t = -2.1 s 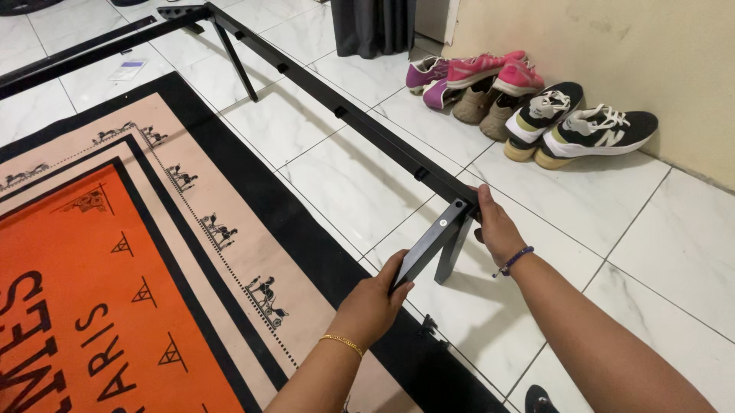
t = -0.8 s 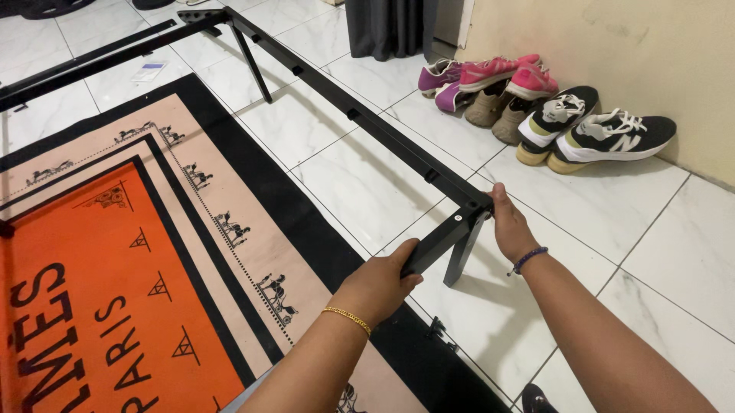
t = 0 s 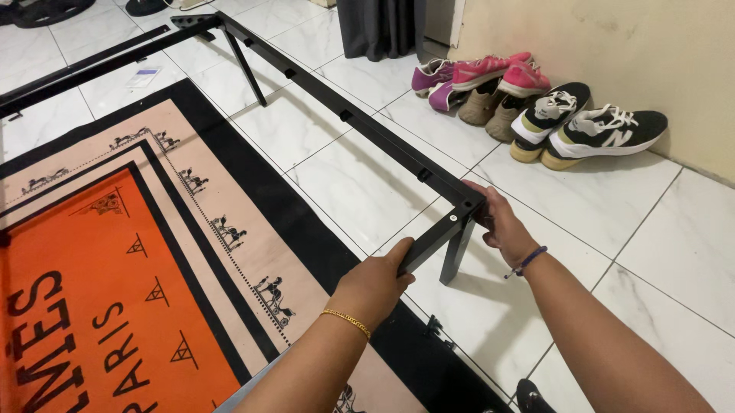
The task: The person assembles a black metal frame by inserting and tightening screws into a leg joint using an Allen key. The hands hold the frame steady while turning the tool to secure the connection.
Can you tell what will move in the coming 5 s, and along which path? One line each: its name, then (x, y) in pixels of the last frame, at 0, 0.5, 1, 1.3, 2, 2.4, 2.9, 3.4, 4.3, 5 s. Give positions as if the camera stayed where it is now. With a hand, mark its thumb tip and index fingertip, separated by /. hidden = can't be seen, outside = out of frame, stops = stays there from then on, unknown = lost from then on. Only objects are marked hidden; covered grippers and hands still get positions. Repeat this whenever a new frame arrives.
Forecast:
black screw: hidden hidden hidden hidden (498, 208) (472, 197) stops
silver Allen key: hidden hidden hidden hidden (568, 191) (517, 191) (511, 205) (505, 216) (489, 219) (487, 218)
right hand: (490, 184)/(459, 185) (499, 207)/(472, 201) (437, 327)/(433, 320) (428, 339)/(421, 340) (511, 203)/(501, 192) (480, 193)/(473, 179) (464, 210)/(474, 198) (482, 231)/(471, 200) (459, 234)/(468, 201) (458, 234)/(470, 212)

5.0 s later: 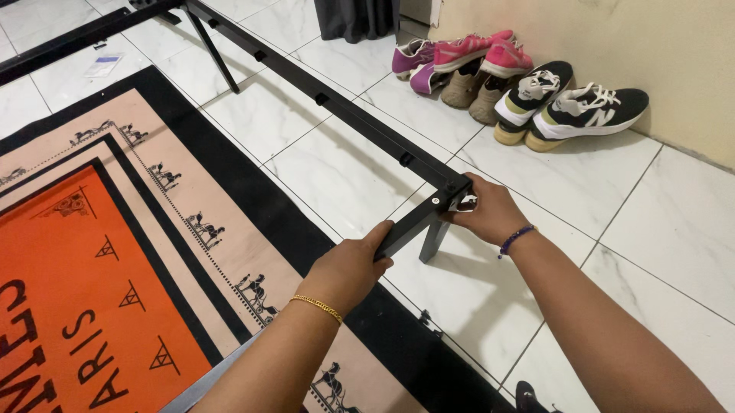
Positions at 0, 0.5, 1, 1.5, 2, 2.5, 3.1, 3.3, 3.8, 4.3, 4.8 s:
silver Allen key: (469, 201) (466, 200) (472, 197) (482, 178) stops
right hand: (440, 218)/(451, 195) (439, 221)/(451, 195) (452, 221)/(451, 175) (455, 192)/(443, 179) (452, 185)/(446, 171) (450, 190)/(445, 178) (447, 181)/(462, 177) (445, 190)/(454, 179) (444, 181)/(462, 178) (446, 184)/(450, 172) (450, 185)/(448, 176)

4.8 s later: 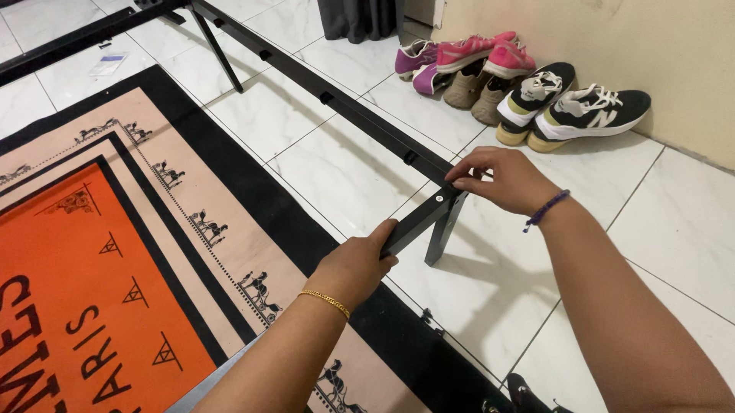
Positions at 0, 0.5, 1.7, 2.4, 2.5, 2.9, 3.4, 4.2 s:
right hand: (454, 184)/(452, 175) (455, 188)/(450, 177) (468, 198)/(450, 172) (470, 195)/(450, 171) (470, 194)/(450, 169) (479, 188)/(454, 171) (459, 185)/(456, 179) (457, 186)/(460, 180)

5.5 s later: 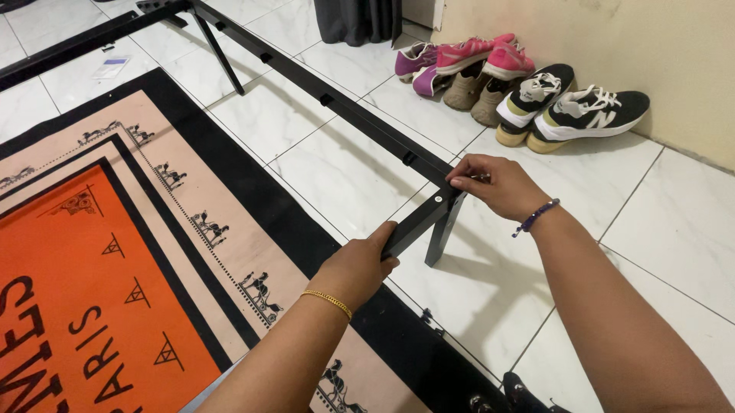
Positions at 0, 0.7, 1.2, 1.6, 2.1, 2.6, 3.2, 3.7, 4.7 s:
black screw: hidden hidden hidden hidden hidden hidden (443, 335) (431, 286) (444, 333)
silver Allen key: hidden hidden hidden hidden hidden (431, 305) (450, 329) stops
right hand: (454, 183)/(453, 182) (448, 186)/(455, 186) (451, 188)/(449, 183) (495, 151)/(486, 168) (446, 287)/(449, 284) (431, 308)/(426, 305) (445, 341)/(450, 335) (451, 300)/(448, 286) (447, 337)/(442, 334)

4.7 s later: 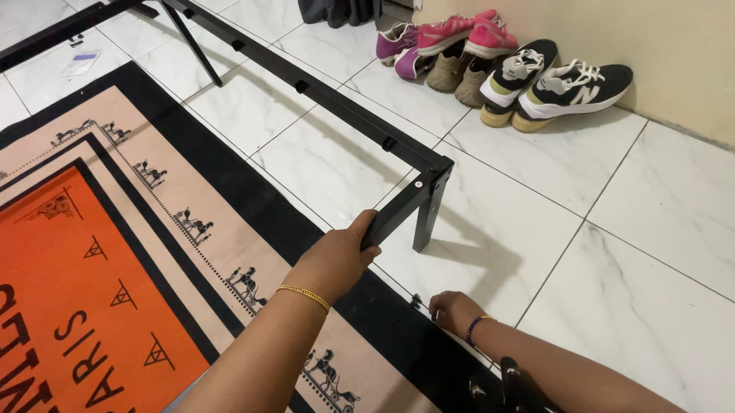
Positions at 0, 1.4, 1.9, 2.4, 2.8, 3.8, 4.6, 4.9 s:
black screw: (435, 314) (440, 187) stops
silver Allen key: (439, 314) hidden hidden hidden hidden hidden (437, 199) (441, 195)
right hand: (439, 318)/(434, 315) (438, 197)/(444, 183) (439, 196)/(443, 185) (440, 194)/(445, 185) (436, 196)/(444, 187) (441, 197)/(444, 186) (445, 189)/(444, 191) (444, 183)/(441, 196)

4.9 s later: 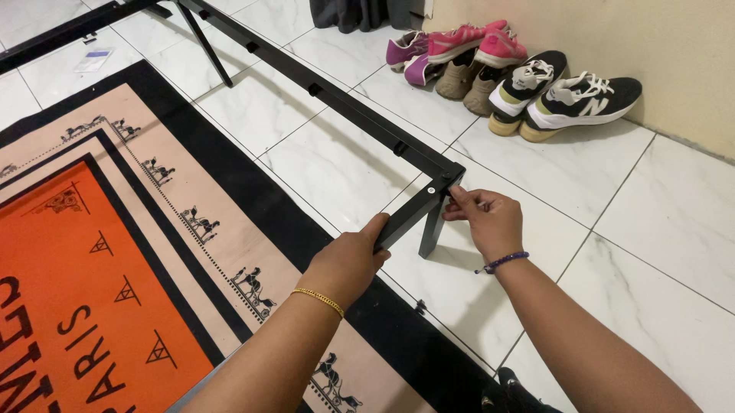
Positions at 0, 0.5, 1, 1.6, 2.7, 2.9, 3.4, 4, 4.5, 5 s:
silver Allen key: (450, 202) (460, 191) (483, 204) hidden (453, 201) (453, 199) (453, 197) stops
right hand: (454, 189)/(450, 202) (466, 189)/(463, 196) (455, 205)/(456, 196) (456, 199)/(462, 190) (458, 196)/(457, 197) (455, 193)/(453, 202) (453, 188)/(450, 207) stops

